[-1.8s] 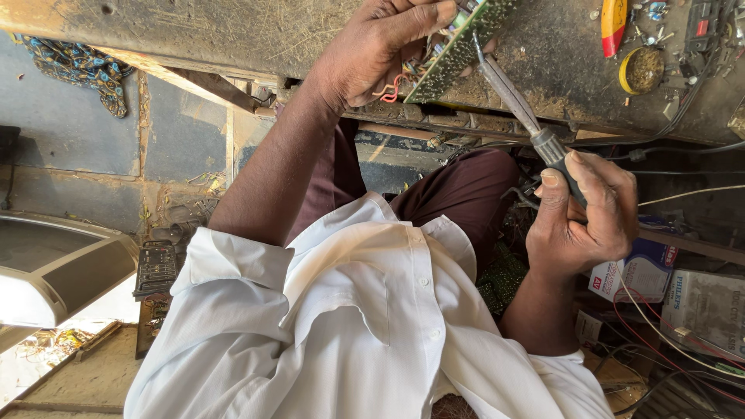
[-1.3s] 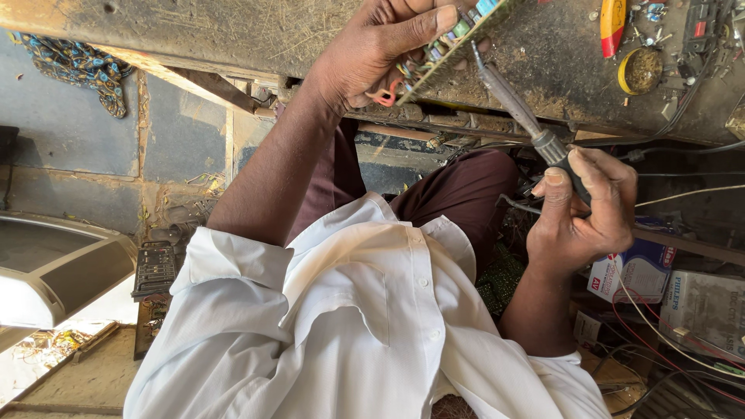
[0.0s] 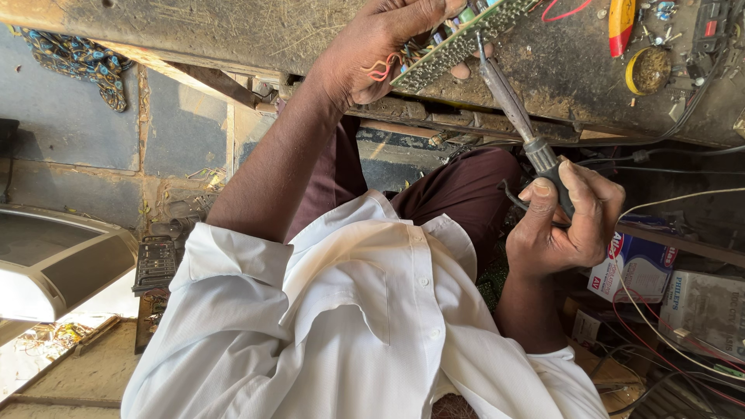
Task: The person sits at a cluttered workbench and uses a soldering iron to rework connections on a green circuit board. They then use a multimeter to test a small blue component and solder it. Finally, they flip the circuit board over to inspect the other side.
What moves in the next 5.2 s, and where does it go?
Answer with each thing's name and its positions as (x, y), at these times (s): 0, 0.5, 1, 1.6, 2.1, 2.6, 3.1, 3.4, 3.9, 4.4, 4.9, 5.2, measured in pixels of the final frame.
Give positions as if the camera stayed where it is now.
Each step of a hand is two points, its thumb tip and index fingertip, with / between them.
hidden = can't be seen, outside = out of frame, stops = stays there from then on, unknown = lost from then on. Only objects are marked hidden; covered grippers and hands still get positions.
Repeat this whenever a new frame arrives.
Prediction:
soldering iron: (530, 137) (527, 137) (515, 143) (501, 143) (502, 144) (502, 137) (572, 131) (574, 131) (525, 125) stops
left hand: (445, 1)/(482, 16) outside/(480, 17) (442, 6)/(473, 23) (434, 2)/(465, 19) (434, 4)/(467, 23) outside/(461, 24) outside outside outside/(467, 8) outside/(474, 13) stops
right hand: (545, 176)/(562, 160) (542, 175)/(559, 164) (517, 177)/(537, 174) (497, 178)/(522, 173) (498, 176)/(522, 172) (502, 171)/(527, 164) (586, 171)/(606, 159) (594, 172)/(608, 159) (541, 158)/(562, 144) (542, 163)/(563, 150) stops

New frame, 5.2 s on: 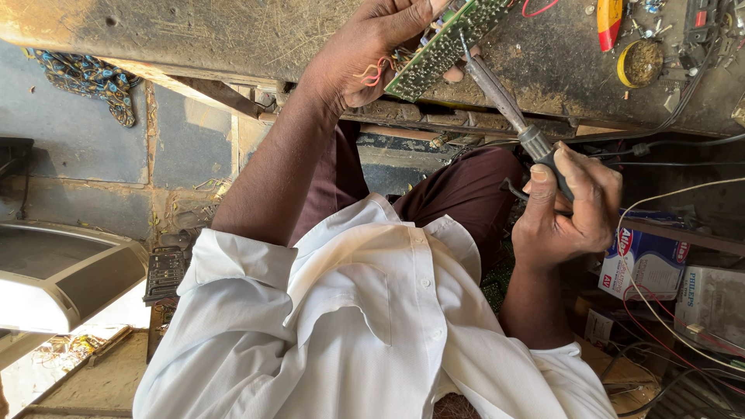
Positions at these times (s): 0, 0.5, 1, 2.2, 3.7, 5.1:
green circuit board: (449, 48) (449, 51) (453, 44) (458, 35) (445, 32) outside
soldering iron: (525, 128) (521, 135) (516, 138) (523, 124) (739, 55) (734, 72)
left hand: (436, 2)/(468, 21) (440, 9)/(465, 29) (447, 13)/(460, 31) outside/(459, 22) outside outside
right hand: (541, 164)/(560, 152) (528, 166)/(550, 159) (517, 169)/(540, 163) (526, 158)/(549, 150) (674, 77)/(715, 61) outside

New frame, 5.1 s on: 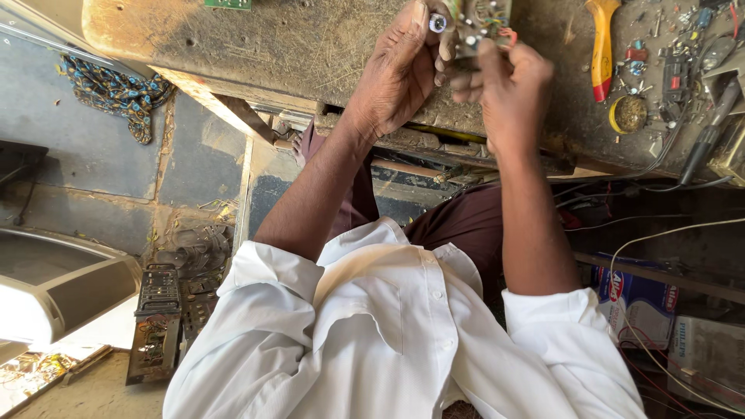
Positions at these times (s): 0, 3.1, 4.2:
green circuit board: (480, 26) (455, 37) hidden
small blue capacitor: (438, 22) (487, 90) hidden
left hand: (417, 20)/(444, 24) (494, 100)/(507, 45) unknown
right hand: (490, 42)/(480, 41) (715, 165)/(705, 155) unknown

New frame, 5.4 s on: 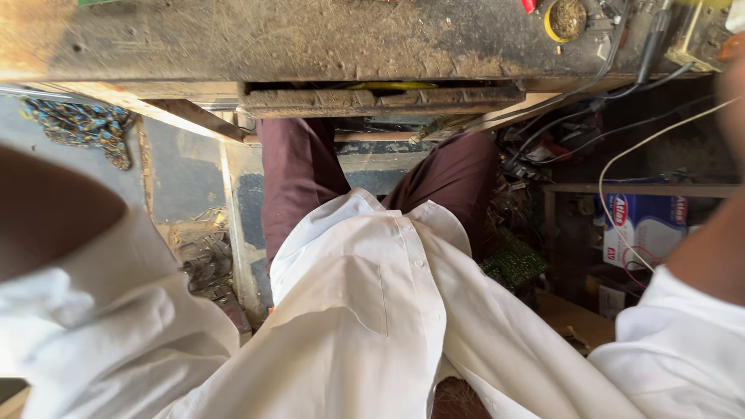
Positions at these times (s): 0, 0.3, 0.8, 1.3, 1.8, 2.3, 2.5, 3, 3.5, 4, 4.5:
yellow multimeter: hidden (495, 32) (481, 14) stops
red-wired test probe: hidden (87, 58) (105, 51) (260, 110) (336, 110) (493, 47) (548, 49) (509, 79) (567, 47) (665, 70) (511, 132)
black test lead: hidden (427, 63) (428, 82) (443, 140) (452, 82) (460, 60) (448, 70) (429, 146) (462, 81) (438, 78) (467, 104)
left hand: (428, 15)/(431, 1) (74, 53)/(56, 31) (378, 146)/(395, 125) (385, 92)/(384, 39) (484, 226)/(512, 207) (483, 262)/(511, 250) (436, 175)/(451, 167) (451, 158)/(432, 117) (437, 148)/(434, 140) (419, 128)/(417, 125) (447, 155)/(446, 128)

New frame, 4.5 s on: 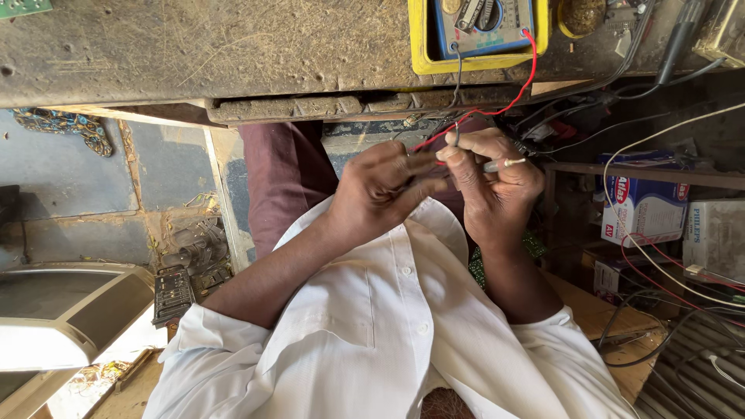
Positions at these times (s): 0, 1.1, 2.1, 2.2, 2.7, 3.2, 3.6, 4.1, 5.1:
small blue capacitor: hidden (402, 135) (415, 148) (415, 148) (407, 141) stops
red-wired test probe: (498, 165) (485, 185) (476, 177) (476, 177) (456, 155) (432, 154) stops
black test lead: (455, 135) (445, 150) (431, 144) (431, 144) (427, 142) (425, 125) stops
left hand: (435, 185)/(434, 159) (408, 148)/(420, 112) (416, 165)/(423, 141) (414, 163)/(423, 141) (407, 152)/(415, 132) (412, 157)/(415, 137) stops
right hand: (451, 150)/(456, 140) (449, 157)/(455, 147) (437, 152)/(440, 143) (437, 152)/(439, 142) (450, 158)/(459, 121) (428, 156)/(429, 136) stops

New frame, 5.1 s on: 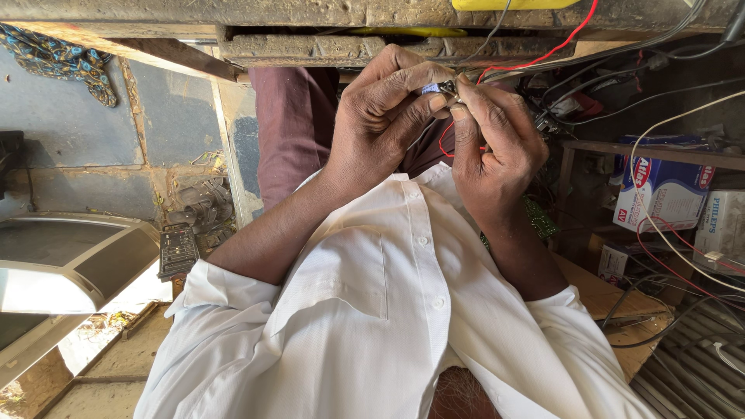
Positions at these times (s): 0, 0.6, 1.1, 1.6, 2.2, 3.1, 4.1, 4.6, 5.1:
red-wired test probe: (462, 99) (471, 115) (499, 110) (493, 107) (495, 104) (494, 115) (469, 101) (458, 97) (459, 96)
black test lead: (463, 64) (463, 63) (468, 91) (463, 95) (458, 98) (461, 90) (455, 70) (454, 64) (456, 63)
right hand: (460, 104)/(463, 79) (455, 109)/(466, 92) (474, 104)/(478, 101) (468, 104)/(471, 105) (473, 101)/(475, 99) (468, 104)/(472, 91) (470, 102)/(475, 76) (459, 102)/(463, 80) (459, 102)/(465, 76)

